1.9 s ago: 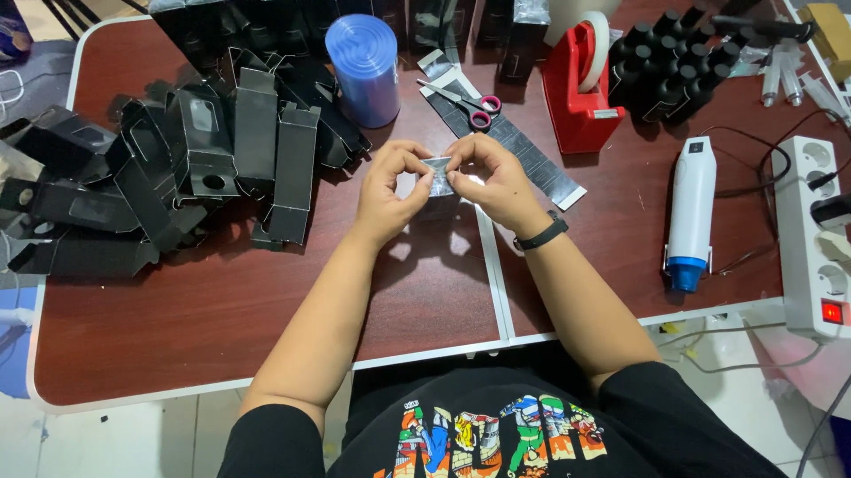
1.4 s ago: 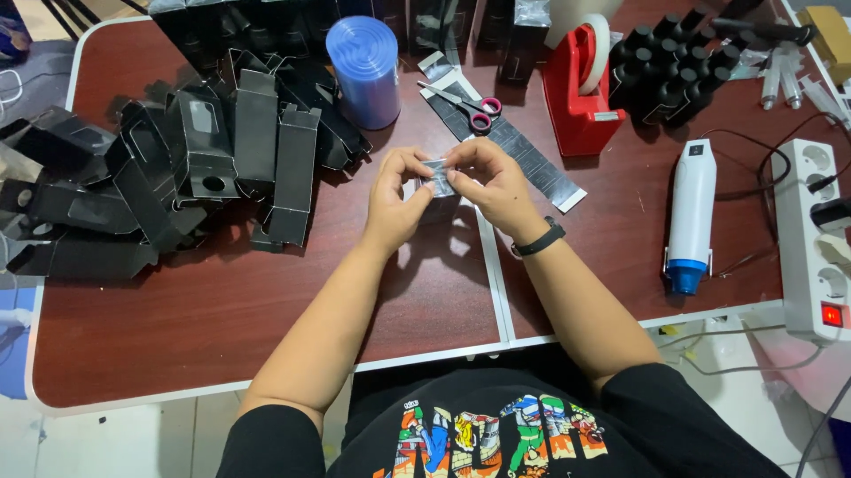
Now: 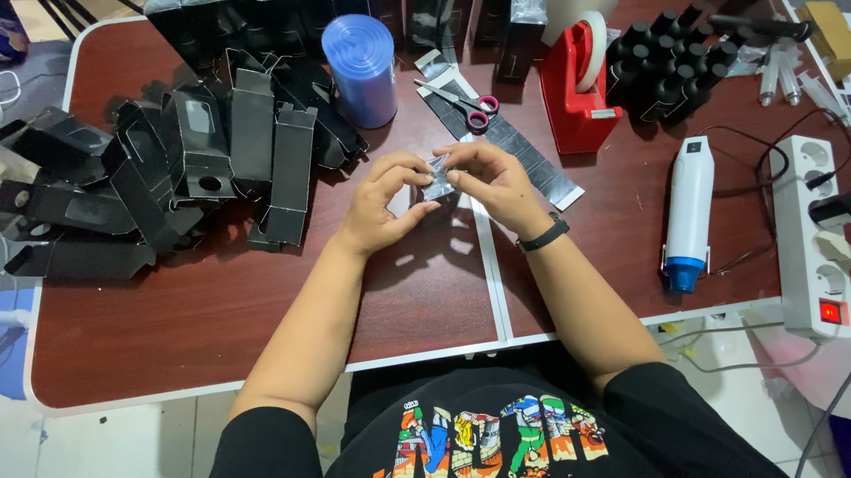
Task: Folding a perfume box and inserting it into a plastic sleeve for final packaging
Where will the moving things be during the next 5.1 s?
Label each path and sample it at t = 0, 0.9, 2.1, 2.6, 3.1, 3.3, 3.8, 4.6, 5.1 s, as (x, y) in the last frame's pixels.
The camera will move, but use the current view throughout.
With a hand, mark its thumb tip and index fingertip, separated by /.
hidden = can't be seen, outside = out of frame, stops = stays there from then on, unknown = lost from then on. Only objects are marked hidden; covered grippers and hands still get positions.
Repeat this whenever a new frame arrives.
small piece of clear tape: hidden hidden hidden hidden (598, 102) (599, 100) (608, 102) (603, 122) (588, 152)
left hand: (437, 203)/(428, 184) (437, 204)/(428, 184) (459, 200)/(454, 189) (456, 206)/(450, 191) (457, 207)/(451, 192) (457, 204)/(453, 193) (459, 205)/(453, 194) (459, 200)/(453, 189) (458, 198)/(452, 186)
right hand: (449, 175)/(443, 164) (448, 192)/(448, 186) (490, 144)/(494, 130) (627, 91)/(618, 94) (605, 101)/(605, 107) (601, 101)/(604, 102) (610, 102)/(613, 105) (603, 123)/(603, 128) (592, 146)/(593, 148)

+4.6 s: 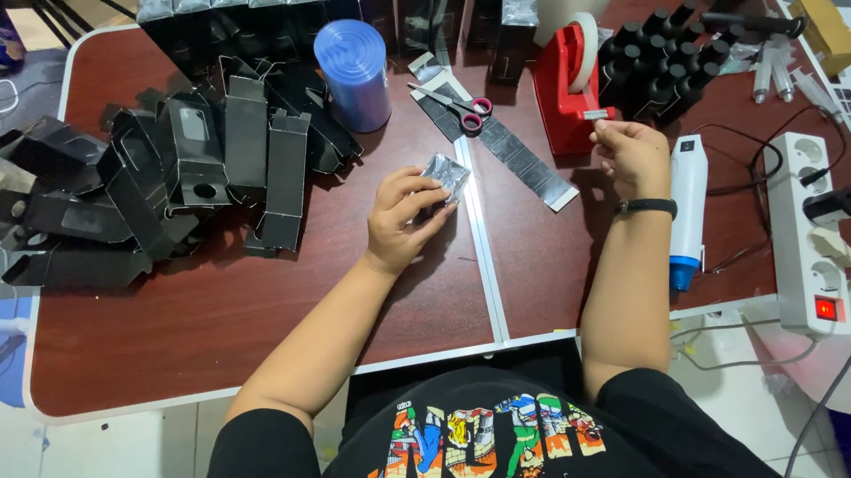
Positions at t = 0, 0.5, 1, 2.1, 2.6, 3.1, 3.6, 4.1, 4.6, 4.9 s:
small piece of clear tape: (596, 122) (582, 152) (570, 154) (457, 211) (449, 208) (447, 207) hidden hidden hidden hidden
left hand: (451, 203)/(445, 193) (451, 201)/(444, 189) (451, 204)/(447, 195) (445, 228)/(438, 226) (449, 229)/(444, 227) (453, 228)/(449, 225) (451, 230)/(448, 229) (453, 230)/(454, 226) (449, 227)/(446, 222) (441, 215)/(441, 216)
right hand: (596, 123)/(596, 128) (586, 146)/(587, 148) (570, 149)/(575, 144) (460, 210)/(463, 169) (453, 201)/(466, 172) (454, 198)/(471, 171) (451, 199)/(472, 169) (458, 200)/(489, 163) (457, 201)/(487, 182) (468, 208)/(473, 178)

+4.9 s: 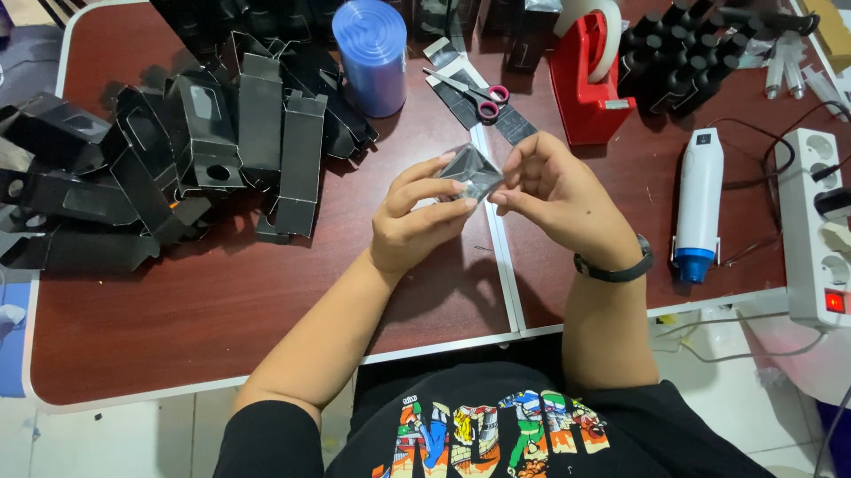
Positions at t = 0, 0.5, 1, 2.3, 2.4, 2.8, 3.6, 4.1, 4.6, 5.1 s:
black perfume box in clear plastic sleeve: (467, 178) (454, 169) (455, 168) (449, 174) (451, 174) (450, 174) (453, 179) (471, 173) (466, 168) (464, 155)
left hand: (471, 202)/(472, 203) (460, 194)/(444, 171) (462, 195)/(436, 160) (439, 186)/(425, 135) (438, 185)/(440, 156) (439, 186)/(425, 144) (448, 196)/(449, 155) (465, 208)/(447, 146) (470, 209)/(430, 147) (427, 153)/(419, 143)
right hand: (496, 196)/(503, 165) (472, 175)/(463, 165) (475, 174)/(464, 160) (445, 216)/(444, 145) (446, 215)/(445, 148) (449, 213)/(448, 147) (445, 218)/(450, 151) (462, 192)/(489, 144) (462, 185)/(488, 140) (459, 169)/(508, 104)

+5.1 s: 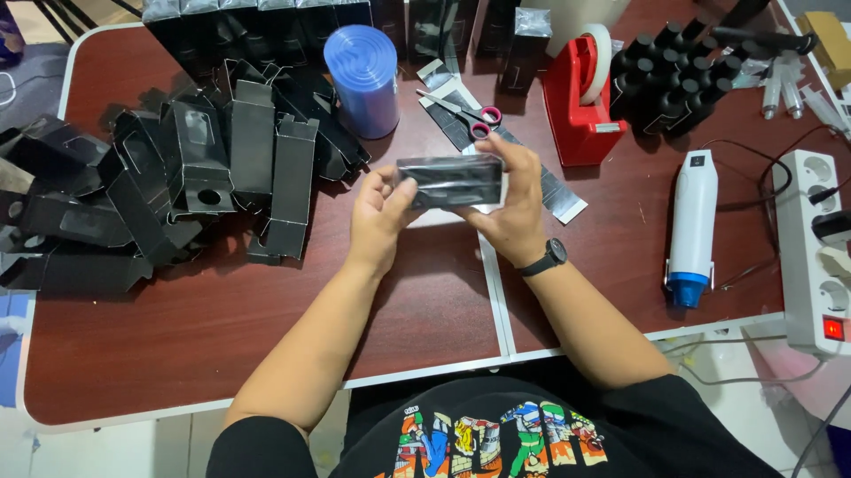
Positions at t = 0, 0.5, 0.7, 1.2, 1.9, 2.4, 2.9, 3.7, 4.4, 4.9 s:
black perfume box in clear plastic sleeve: (449, 182) (440, 180) (452, 179) (466, 176) (447, 201) (449, 202) (446, 202) (459, 203) (451, 198) (449, 198)
left hand: (413, 180)/(406, 168) (395, 173)/(419, 173) (407, 170)/(439, 187) (421, 185)/(461, 209) (435, 196)/(452, 193) (454, 219)/(437, 181) (449, 203)/(447, 176) (461, 230)/(450, 201) (447, 203)/(431, 176) (443, 205)/(434, 171)
right hand: (444, 196)/(490, 134) (449, 208)/(478, 135) (452, 204)/(501, 127) (501, 161)/(489, 127) (461, 190)/(466, 144) (462, 178)/(471, 137) (468, 176)/(466, 147) (476, 173)/(468, 146) (464, 179)/(472, 146) (461, 178)/(463, 139)

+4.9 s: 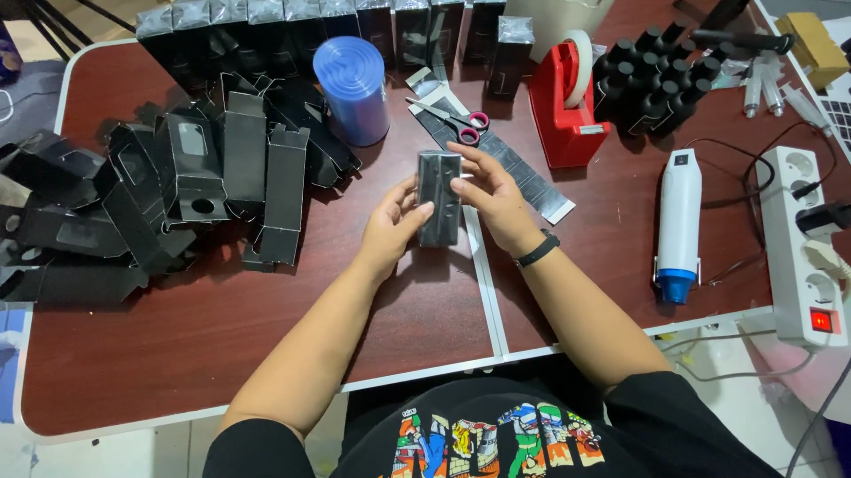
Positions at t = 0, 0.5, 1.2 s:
left hand: (433, 207)/(424, 174) (436, 209)/(424, 190) (422, 190)/(436, 184)
right hand: (449, 179)/(451, 141) (451, 177)/(453, 142) (465, 169)/(448, 154)

